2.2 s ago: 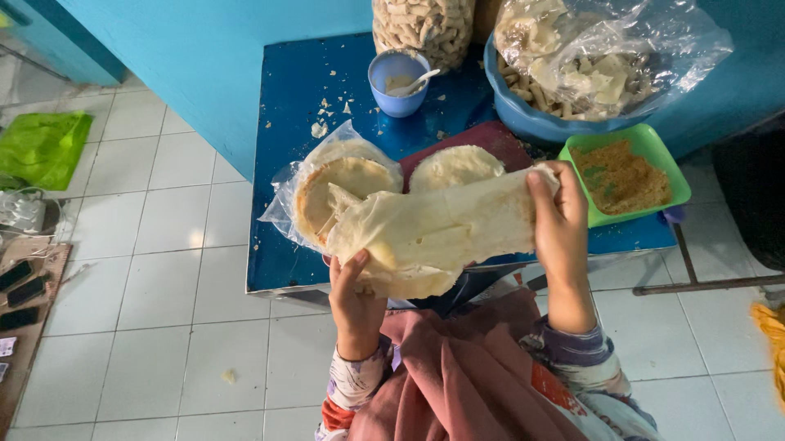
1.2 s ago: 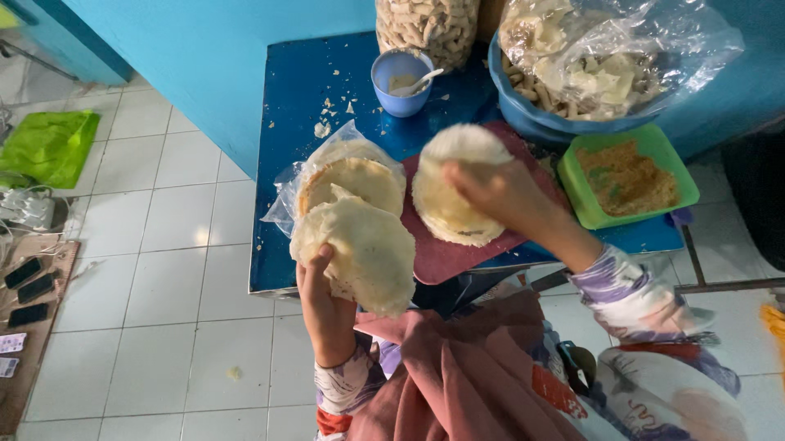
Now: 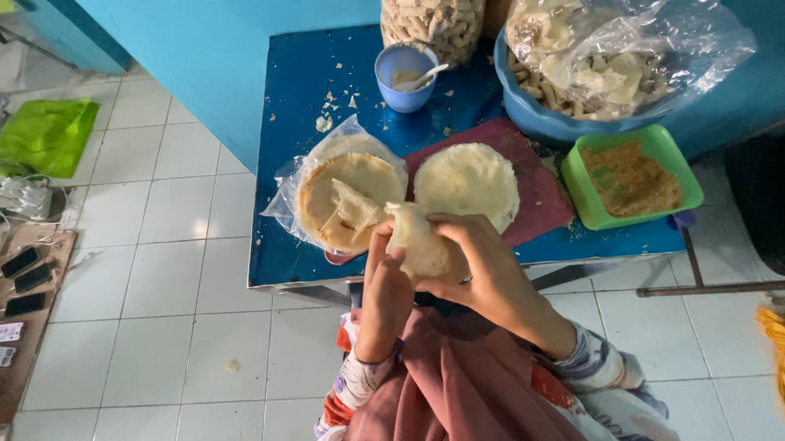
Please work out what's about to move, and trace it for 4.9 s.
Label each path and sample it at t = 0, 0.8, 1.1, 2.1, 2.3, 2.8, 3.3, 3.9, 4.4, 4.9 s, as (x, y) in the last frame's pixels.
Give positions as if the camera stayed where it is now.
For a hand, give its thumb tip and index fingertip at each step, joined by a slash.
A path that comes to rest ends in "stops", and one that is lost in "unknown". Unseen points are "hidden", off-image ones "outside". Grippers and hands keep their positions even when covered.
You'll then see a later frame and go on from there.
small bunch of pale round pastry wrappers: (421, 245) (424, 255) (425, 251) (346, 233) (350, 232) (356, 233) (353, 234) (362, 233) stops
thin round pastry wrapper: hidden (453, 236) (456, 229) (562, 138) (469, 186) (466, 189) stops
left hand: (399, 253)/(403, 221) (395, 251)/(399, 215) (408, 252)/(409, 217) (311, 254)/(323, 230) (348, 254)/(326, 243) (319, 249)/(335, 230) (321, 251)/(333, 224) (357, 253)/(342, 245) (355, 253)/(331, 244) (324, 247)/(338, 227)
right hand: (424, 280)/(439, 230) (493, 225)/(474, 210) (455, 243)/(454, 218) (545, 156)/(561, 124) (464, 208)/(443, 182) (451, 219)/(435, 187) (515, 197)/(516, 188) (506, 196)/(517, 194) (438, 179)/(436, 164) (462, 172)/(464, 136)

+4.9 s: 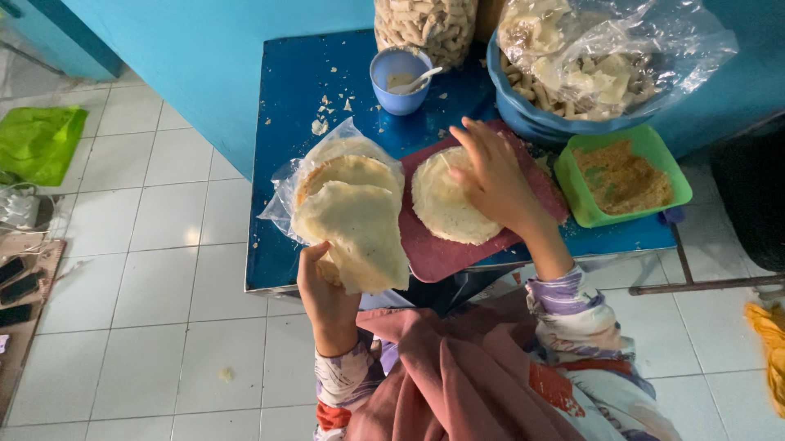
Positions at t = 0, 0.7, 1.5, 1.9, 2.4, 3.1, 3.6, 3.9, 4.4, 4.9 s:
left hand: (320, 249)/(334, 229) (347, 254)/(333, 245) (356, 256)/(332, 246) (323, 250)/(335, 228) (348, 254)/(329, 243) (315, 246)/(330, 225) (329, 253)/(330, 237) (317, 243)/(330, 219) (326, 241)/(338, 217) (332, 238)/(338, 218)
right hand: (457, 172)/(458, 137) (499, 231)/(482, 211) (504, 226)/(497, 216) (502, 227)/(493, 218) (434, 171)/(420, 169) (426, 174)/(426, 170) (454, 175)/(446, 150) (490, 238)/(486, 216) (490, 232)/(484, 214) (499, 227)/(486, 213)

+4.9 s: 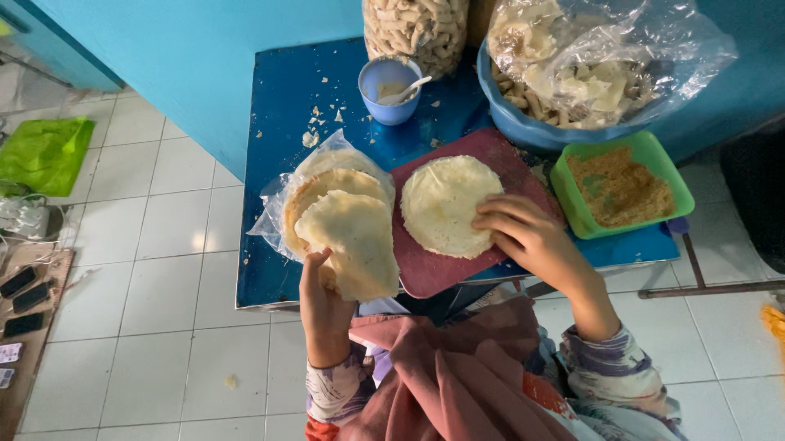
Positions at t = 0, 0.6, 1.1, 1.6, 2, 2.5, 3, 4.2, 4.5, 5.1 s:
small bunch of pale round pastry wrappers: (352, 241) (353, 240) (355, 239) (354, 240) (355, 241) (366, 231) (378, 247) (340, 269) stops
thin round pastry wrapper: hidden hidden hidden hidden hidden hidden hidden (497, 163) (508, 200) (455, 204)
left hand: (323, 253)/(330, 232) (325, 252)/(330, 230) (326, 250)/(332, 228) (326, 250)/(327, 226) (327, 250)/(330, 223) (352, 245)/(348, 217) (393, 268)/(373, 234) (311, 279)/(312, 241) (309, 280)/(308, 240) (312, 274)/(308, 234)
right hand: (494, 239)/(479, 226) (495, 239)/(488, 231) (462, 192)/(453, 178) (429, 173)/(428, 173) (429, 174)/(429, 173) (419, 219)/(409, 176) (386, 263)/(391, 233) (517, 133)/(525, 123) (518, 143)/(526, 130) (433, 215)/(418, 205)

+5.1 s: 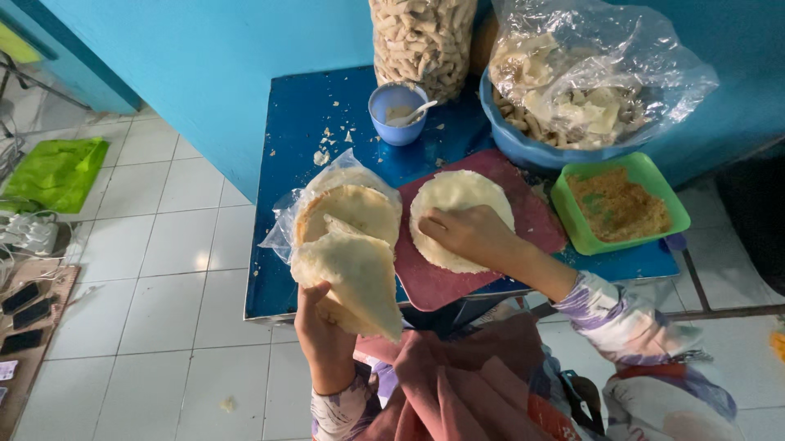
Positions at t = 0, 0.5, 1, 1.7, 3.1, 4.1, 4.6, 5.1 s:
small bunch of pale round pastry wrappers: (351, 281) (359, 279) (406, 267) (408, 261) (408, 273) (411, 272) (428, 297) (337, 311)
thin round pastry wrapper: hidden hidden hidden hidden hidden hidden (439, 248) (501, 213)
left hand: (322, 286)/(318, 248) (331, 286)/(332, 254) (384, 268)/(382, 242) (394, 272)/(397, 264) (394, 274)/(397, 268) (415, 295)/(401, 267) (389, 298)/(392, 262) (304, 300)/(327, 263)
right hand: (438, 231)/(424, 221) (430, 248)/(435, 236) (434, 224)/(420, 194) (419, 273)/(413, 249) (422, 270)/(428, 262) (425, 251)/(409, 228) (447, 213)/(457, 202) (509, 178)/(520, 176)

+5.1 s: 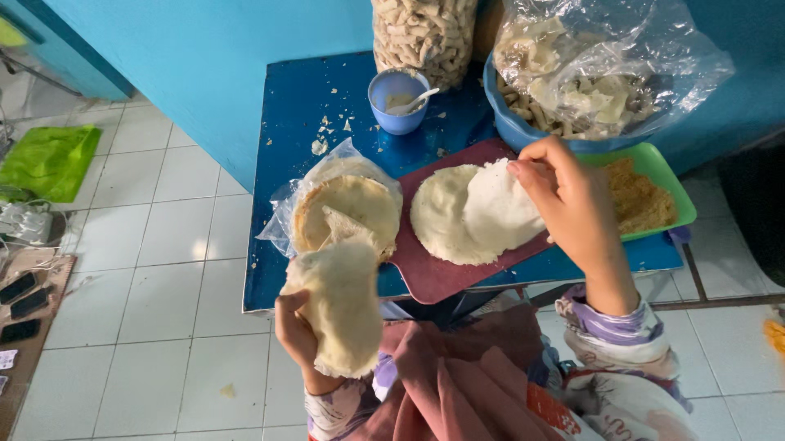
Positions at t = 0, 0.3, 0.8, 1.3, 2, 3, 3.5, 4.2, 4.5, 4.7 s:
small bunch of pale round pastry wrappers: (337, 304) (343, 305) (350, 304) (354, 303) (352, 303) (360, 301) (417, 266) (415, 258) (422, 266) (423, 269)
thin round pastry wrapper: (504, 206) (522, 204) (464, 210) stops
left hand: (304, 294)/(326, 255) (307, 293)/(325, 252) (316, 291)/(332, 245) (319, 287)/(335, 245) (321, 287)/(337, 246) (329, 286)/(342, 243) (390, 269)/(387, 244) (430, 286)/(405, 249) (412, 280)/(394, 246) (417, 287)/(404, 251)
right hand: (513, 170)/(524, 168) (514, 144)/(517, 145) (435, 231)/(429, 210) (492, 238)/(485, 217) (468, 245)/(480, 238) (434, 184)/(435, 177) (429, 220)/(418, 186) (439, 272)/(435, 271) (469, 246)/(461, 245) (460, 257)/(447, 251)

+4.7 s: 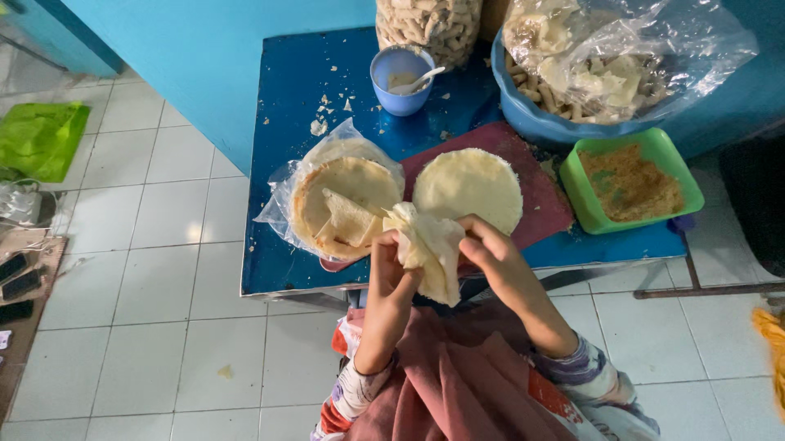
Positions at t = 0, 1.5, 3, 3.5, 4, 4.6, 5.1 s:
small bunch of pale round pastry wrappers: (424, 254) (350, 286) (404, 263) (456, 329) (466, 320) (466, 320) (467, 277)
thin round pastry wrapper: (442, 241) (502, 244) (464, 198) stops
left hand: (418, 272)/(406, 236) (327, 271)/(322, 243) (395, 267)/(395, 237) (482, 305)/(485, 278) (502, 302)/(497, 288) (449, 266)/(456, 262) (415, 246)/(449, 238)
right hand: (463, 242)/(450, 236) (495, 216)/(493, 210) (456, 220)/(443, 182) (430, 191)/(424, 167) (405, 181)/(395, 177) (458, 250)/(440, 227) (482, 253)/(468, 217)

